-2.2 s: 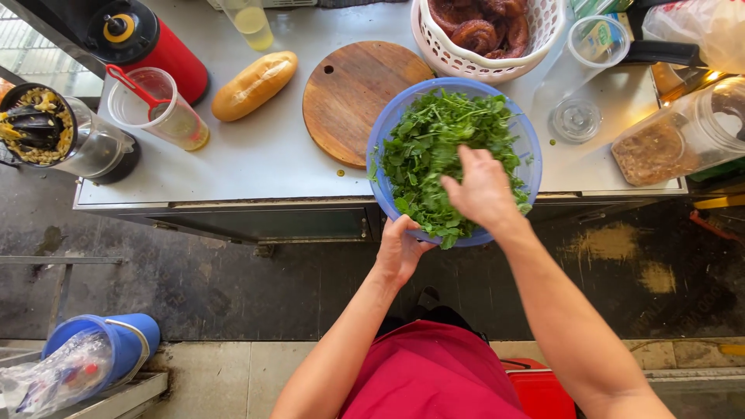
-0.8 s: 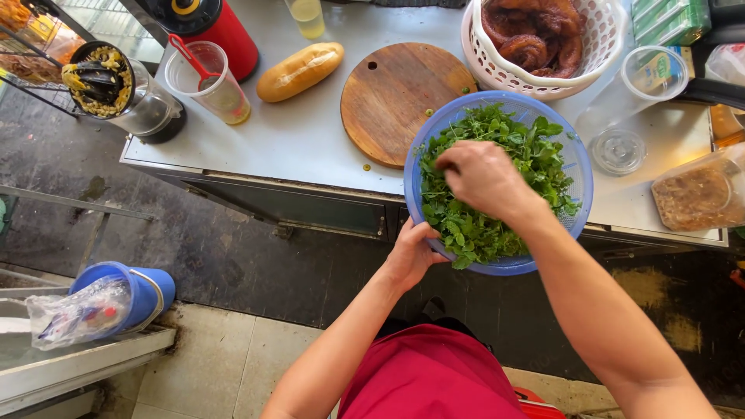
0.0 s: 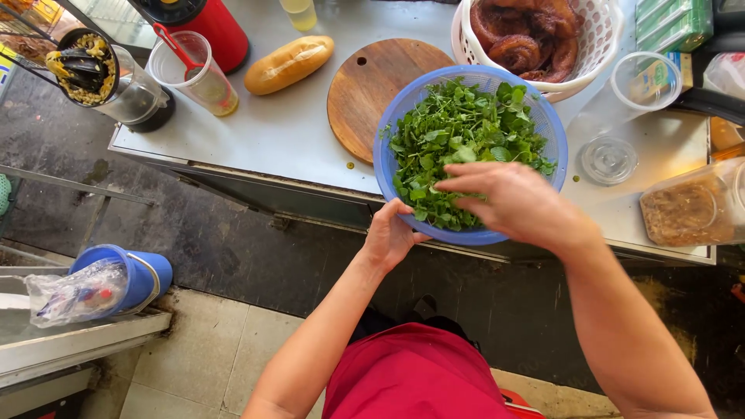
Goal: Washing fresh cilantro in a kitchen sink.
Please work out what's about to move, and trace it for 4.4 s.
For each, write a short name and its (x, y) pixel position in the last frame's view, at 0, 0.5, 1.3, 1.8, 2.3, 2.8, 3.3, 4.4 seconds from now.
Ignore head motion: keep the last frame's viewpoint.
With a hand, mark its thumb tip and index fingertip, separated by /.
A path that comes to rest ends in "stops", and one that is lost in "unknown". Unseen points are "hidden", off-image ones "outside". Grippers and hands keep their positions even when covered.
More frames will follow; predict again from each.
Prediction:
light blue plastic colander: (470, 155) (505, 190) (537, 176) (541, 170) (541, 170) hidden hidden hidden
pile of leafy green herbs: (466, 151) (493, 184) (534, 168) (534, 168) (534, 168) hidden hidden hidden
left hand: (406, 204)/(421, 195) (435, 216)/(443, 209) (462, 188)/(459, 168) (473, 170)/(482, 142) outside outside outside unknown
right hand: (461, 204)/(444, 182) (524, 173)/(541, 159) (580, 148)/(605, 137) (588, 178)/(638, 150) outside outside unknown

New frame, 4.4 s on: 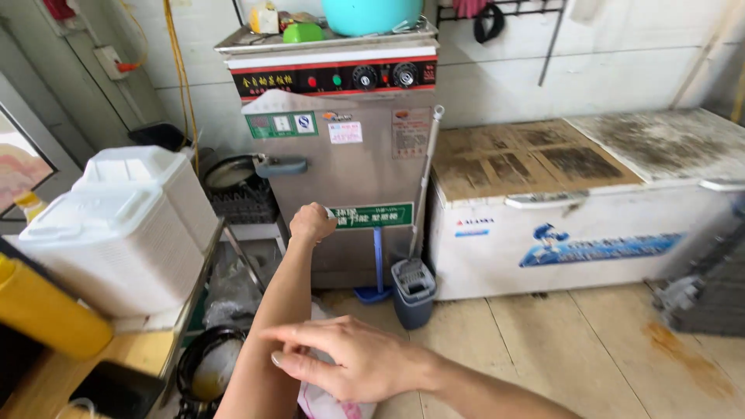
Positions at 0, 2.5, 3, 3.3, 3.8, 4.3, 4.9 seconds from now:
turquoise plastic basin: (372, 14) (311, 58) (461, 328) outside outside hidden hidden
red plastic colander: hidden (318, 33) (469, 294) outside outside outside hidden
left hand: (335, 218)/(326, 218) (414, 132)/(403, 145) (629, 331)/(613, 353) outside outside unknown
right hand: (291, 354)/(274, 325) (385, 21)/(382, 30) unknown

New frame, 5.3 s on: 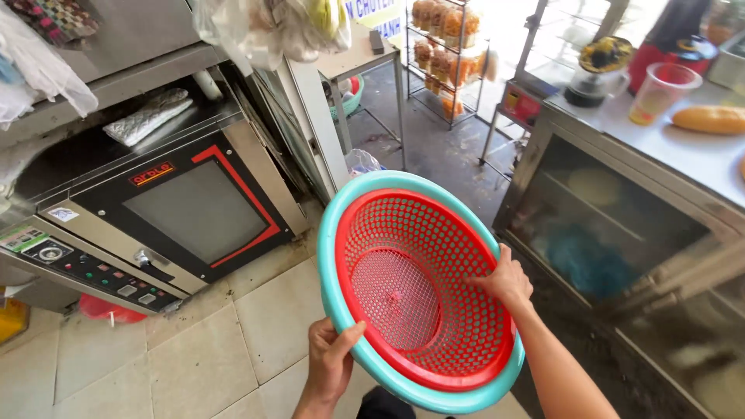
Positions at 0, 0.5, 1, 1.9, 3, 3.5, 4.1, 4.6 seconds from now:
turquoise plastic basin: (419, 291) (432, 135) (413, 43) (324, 9) (296, 6) (295, 2) stops
red plastic colander: (424, 289) (433, 133) (415, 41) (328, 7) (297, 5) (295, 1) stops
left hand: (359, 327)/(364, 331) (381, 131)/(384, 128) (390, 32)/(385, 33) (329, 6)/(325, 9) (304, 5)/(292, 1) outside outside (285, 16)/(275, 23)
right hand: (465, 282)/(502, 245) (474, 105)/(492, 96) (444, 17)/(451, 9) outside outside outside outside (284, 9)/(275, 17)

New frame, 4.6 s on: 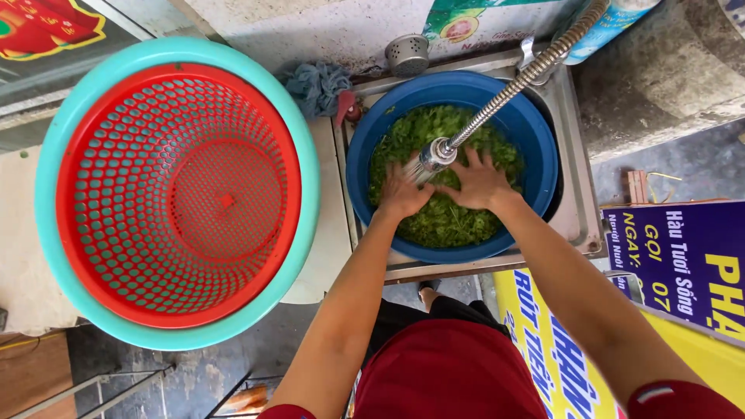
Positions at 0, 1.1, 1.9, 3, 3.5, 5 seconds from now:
left hand: (432, 186)/(415, 148) (430, 206)/(417, 170) (419, 183)/(413, 145) (413, 180)/(398, 162) (415, 165)/(395, 153) (405, 179)/(392, 180)
right hand: (436, 188)/(443, 156) (444, 176)/(440, 154) (437, 172)/(425, 135) (466, 150)/(487, 121) (475, 147)/(494, 127) (465, 155)/(468, 125)

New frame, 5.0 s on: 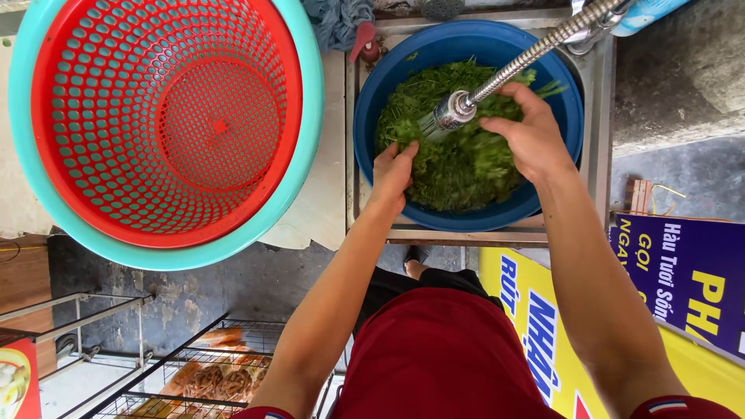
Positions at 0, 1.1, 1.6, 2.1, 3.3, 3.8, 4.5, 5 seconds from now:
flexible chrome faucet sprayer: (456, 109) (456, 109) (456, 109) (457, 109) (477, 109) stops
left hand: (415, 141)/(400, 141) (436, 161)/(425, 108) (424, 134)/(412, 117) (422, 164)/(415, 134) (421, 108)/(391, 95) (442, 122)/(439, 107) (428, 149)/(420, 144) (441, 144)/(435, 112)
right hand: (485, 122)/(494, 90) (463, 155)/(464, 115) (505, 125)/(502, 106) (449, 136)/(459, 115) (479, 99)/(489, 90) (489, 132)/(486, 101) (459, 195)/(451, 170) (476, 151)/(487, 119)

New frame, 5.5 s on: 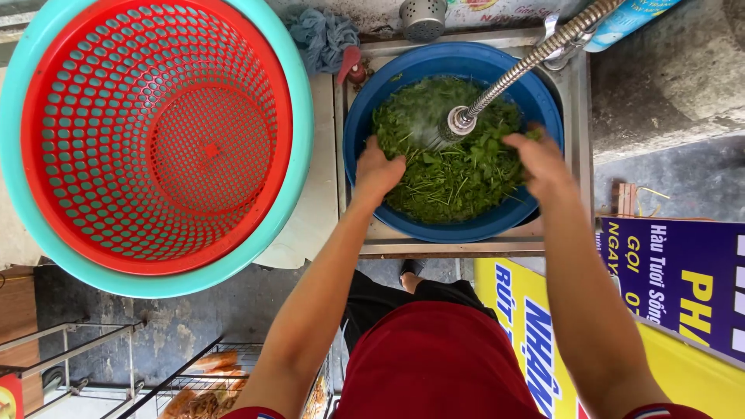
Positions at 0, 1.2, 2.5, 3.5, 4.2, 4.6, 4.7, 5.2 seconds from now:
bunch of wet cilantro: (449, 151) (444, 154) (448, 150) (448, 150) (448, 150) (450, 154) (448, 156) (442, 165)
flexible chrome faucet sprayer: (460, 121) (453, 118) (457, 119) (457, 119) (457, 119) (460, 119) (457, 122) (418, 87)
left hand: (403, 156)/(380, 140) (471, 119)/(461, 101) (426, 122)/(419, 121) (426, 137)/(419, 119) (413, 143)/(409, 135) (420, 114)/(408, 81) (421, 111)/(407, 73) (387, 108)/(384, 95)
right hand: (497, 146)/(516, 129) (455, 182)/(453, 176) (430, 125)/(428, 112) (417, 109)/(416, 114) (438, 157)/(435, 143) (444, 131)/(455, 101) (443, 128)/(454, 103) (419, 78)/(424, 66)

